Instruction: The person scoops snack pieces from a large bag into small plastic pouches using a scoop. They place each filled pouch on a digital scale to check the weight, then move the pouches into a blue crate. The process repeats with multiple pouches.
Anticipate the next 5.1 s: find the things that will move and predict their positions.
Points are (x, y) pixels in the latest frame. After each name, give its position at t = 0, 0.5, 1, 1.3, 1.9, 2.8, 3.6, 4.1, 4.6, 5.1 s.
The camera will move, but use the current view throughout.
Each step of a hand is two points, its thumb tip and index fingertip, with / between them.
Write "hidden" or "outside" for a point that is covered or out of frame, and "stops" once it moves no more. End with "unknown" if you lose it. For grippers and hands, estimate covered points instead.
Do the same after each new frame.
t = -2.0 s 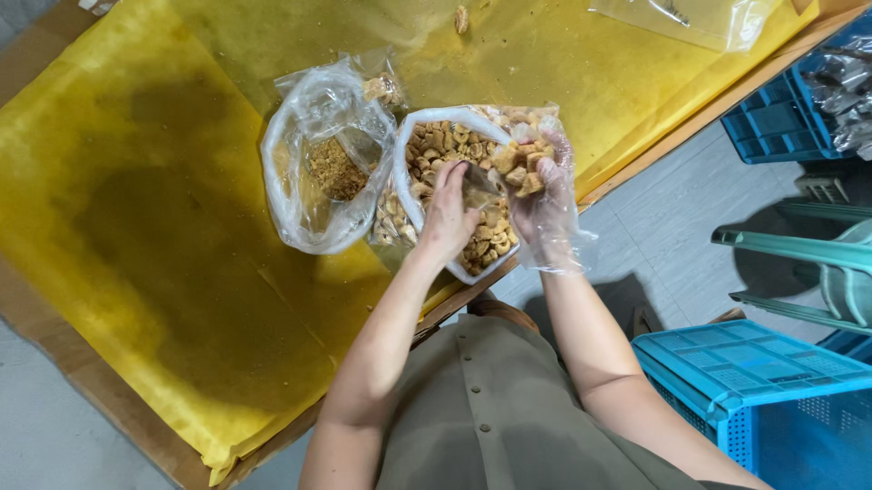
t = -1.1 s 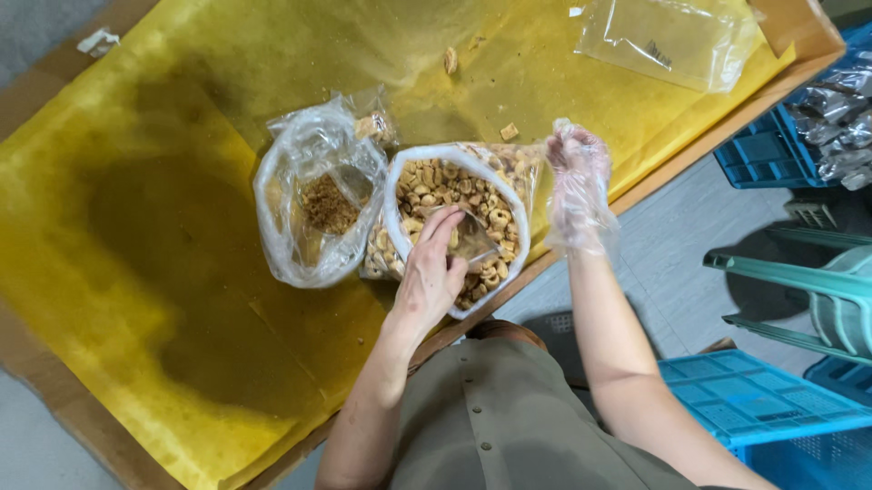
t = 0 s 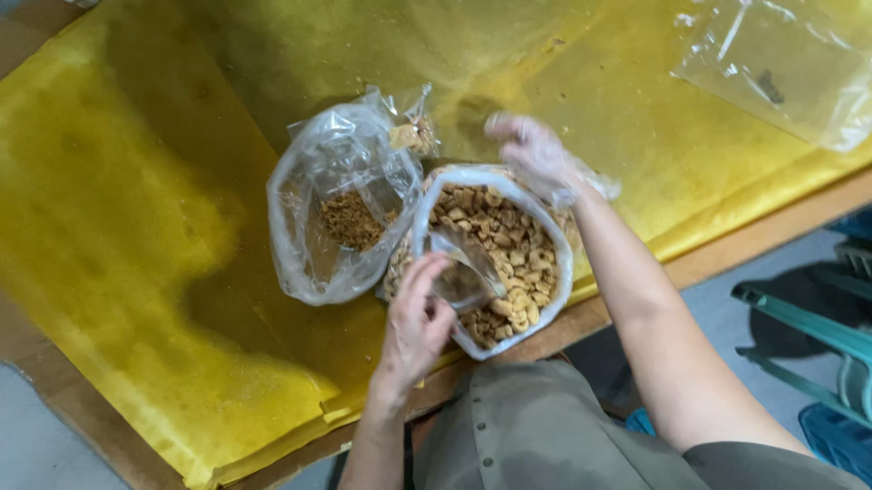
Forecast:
clear and silver stand-up pouch: (463, 274) (464, 311) (469, 324) (511, 280) (528, 269) (531, 315) (530, 285) (498, 310) (468, 298) (473, 316)
handful of snack pieces: hidden hidden (495, 267) (589, 250) (601, 302) hidden hidden hidden hidden hidden
left hand: (440, 305)/(445, 264) (440, 331)/(442, 282) (453, 351)/(452, 289) (492, 313)/(494, 257) (524, 287)/(525, 234) (511, 334)/(527, 285) (514, 303)/(528, 261) (487, 334)/(499, 295) (471, 340)/(481, 301) (468, 321)/(484, 284)
right hand: (511, 156)/(495, 130) (479, 302)/(472, 267) (501, 281)/(502, 254) (586, 252)/(606, 225) (666, 297)/(633, 281) (531, 295)/(529, 271) (596, 287)/(580, 263) (516, 228)/(509, 217) (403, 180)/(408, 175) (485, 238)/(479, 217)

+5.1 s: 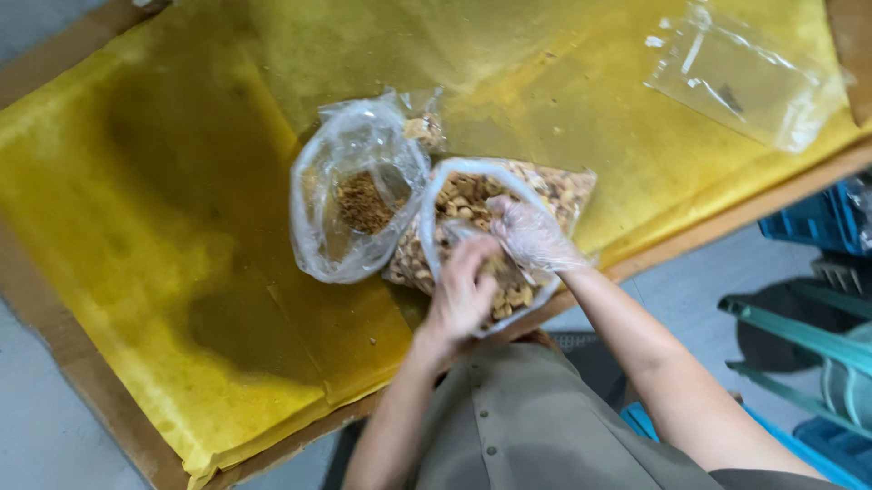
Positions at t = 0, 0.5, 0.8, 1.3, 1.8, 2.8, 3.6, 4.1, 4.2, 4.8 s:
clear and silver stand-up pouch: (489, 269) (561, 270) (588, 276) (581, 285) (620, 337) outside outside outside outside outside
left hand: (485, 275)/(499, 240) (545, 280)/(564, 250) (574, 288)/(595, 255) (564, 291)/(596, 263) (608, 335)/(641, 315) outside outside outside outside outside
right hand: (499, 223)/(493, 206) (595, 281)/(595, 265) (581, 287)/(576, 286) (625, 318)/(654, 289) (694, 357)/(701, 345) outside outside outside outside outside

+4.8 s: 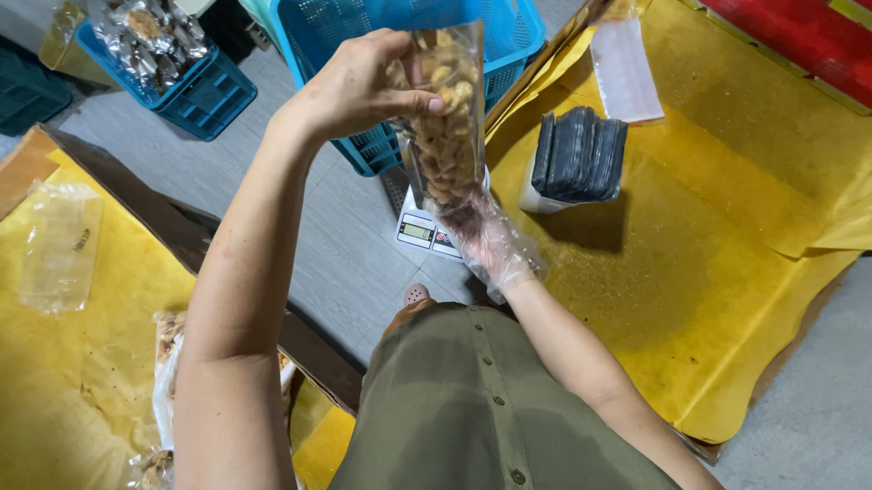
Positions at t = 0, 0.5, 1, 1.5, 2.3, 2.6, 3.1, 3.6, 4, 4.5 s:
clear and silver stand-up pouch: (444, 120) (406, 285) (382, 305) (374, 331) (377, 285) (337, 255) outside (365, 110) stops
left hand: (436, 99)/(407, 75) (430, 212)/(427, 200) (436, 228)/(436, 221) (414, 230)/(419, 198) (396, 234)/(387, 228) (391, 241)/(400, 230) (327, 52)/(350, 13) (383, 153)/(394, 141) (364, 168)/(379, 129) (516, 124)/(506, 139)
right hand: (474, 190)/(454, 179) (470, 195)/(448, 186) (439, 214)/(433, 205) (454, 214)/(443, 209) (457, 209)/(451, 205) (429, 209)/(421, 212) (444, 14)/(446, 2) (475, 105)/(475, 107) (467, 116)/(467, 117) (599, 89)/(603, 84)

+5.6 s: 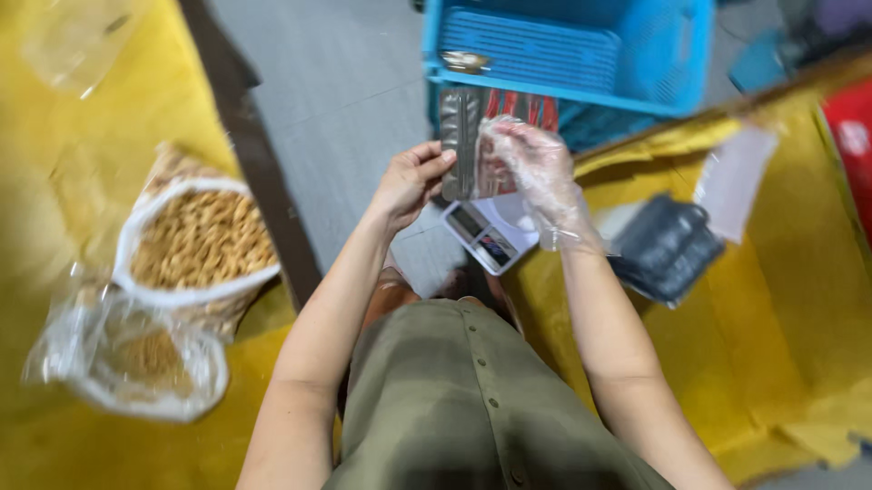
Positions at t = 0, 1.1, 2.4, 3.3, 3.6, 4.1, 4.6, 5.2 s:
clear and silver stand-up pouch: (493, 139) (129, 260) (72, 253) (47, 290) (35, 292) (28, 298) (32, 307) (62, 291)
left hand: (451, 155)/(457, 152) (164, 271)/(155, 256) (27, 389)/(47, 366) (46, 367)/(47, 352) (35, 373)/(39, 353) (45, 366)/(39, 354) (51, 345)/(32, 347) (58, 349)/(88, 341)
right hand: (499, 143)/(493, 130) (165, 259)/(175, 262) (64, 221)/(73, 207) (29, 242)/(32, 251) (8, 251)/(21, 257) outside outside (33, 250)/(36, 256)

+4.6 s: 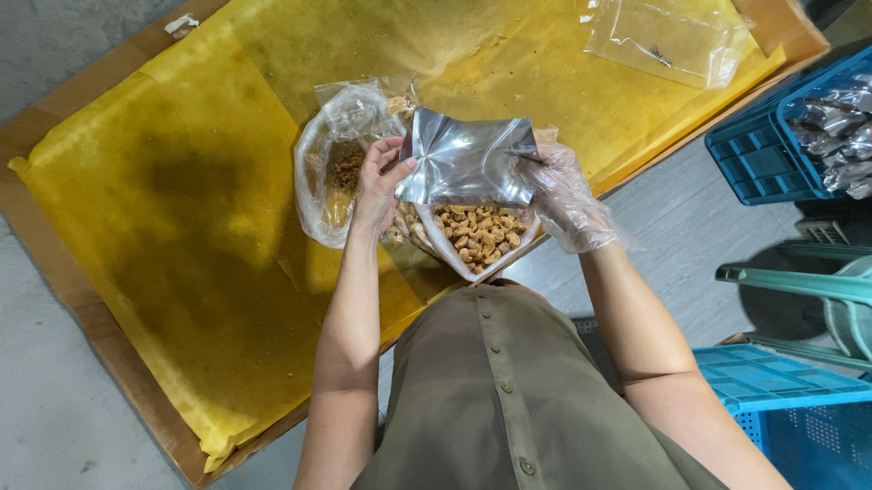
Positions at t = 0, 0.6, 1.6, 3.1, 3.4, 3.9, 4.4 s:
clear and silver stand-up pouch: (467, 161) (474, 161) (360, 166) (439, 224) (419, 224) (407, 219) (426, 217)
left hand: (416, 163)/(402, 139) (399, 152)/(404, 163) (358, 177)/(368, 156) (417, 237)/(435, 207) (397, 237)/(408, 205) (388, 238)/(396, 203) (426, 231)/(420, 199)
right hand: (510, 161)/(502, 162) (537, 162)/(531, 166) (438, 177)/(437, 145) (475, 195)/(484, 155) (458, 227)/(446, 188) (457, 206)/(468, 185) (468, 191)/(475, 166)

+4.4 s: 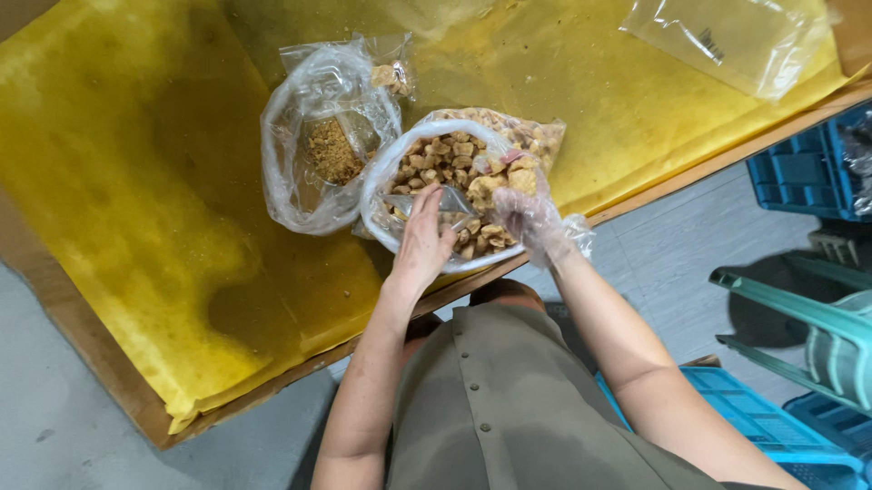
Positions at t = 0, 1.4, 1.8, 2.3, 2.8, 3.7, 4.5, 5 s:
clear and silver stand-up pouch: (444, 211) (458, 224) (453, 209) (474, 213) (518, 211) (515, 224) (467, 237) (455, 233)
left hand: (442, 228)/(438, 189) (442, 241)/(443, 203) (440, 233)/(435, 195) (462, 234)/(461, 176) (518, 226)/(499, 166) (495, 234)/(510, 183) (451, 266)/(458, 226) (440, 259)/(443, 216)
right hand: (500, 195)/(509, 160) (502, 217)/(542, 165) (495, 219)/(503, 194) (544, 194)/(545, 157) (578, 207)/(579, 157) (616, 174)/(600, 158) (495, 183)/(478, 141) (494, 193)/(488, 184)

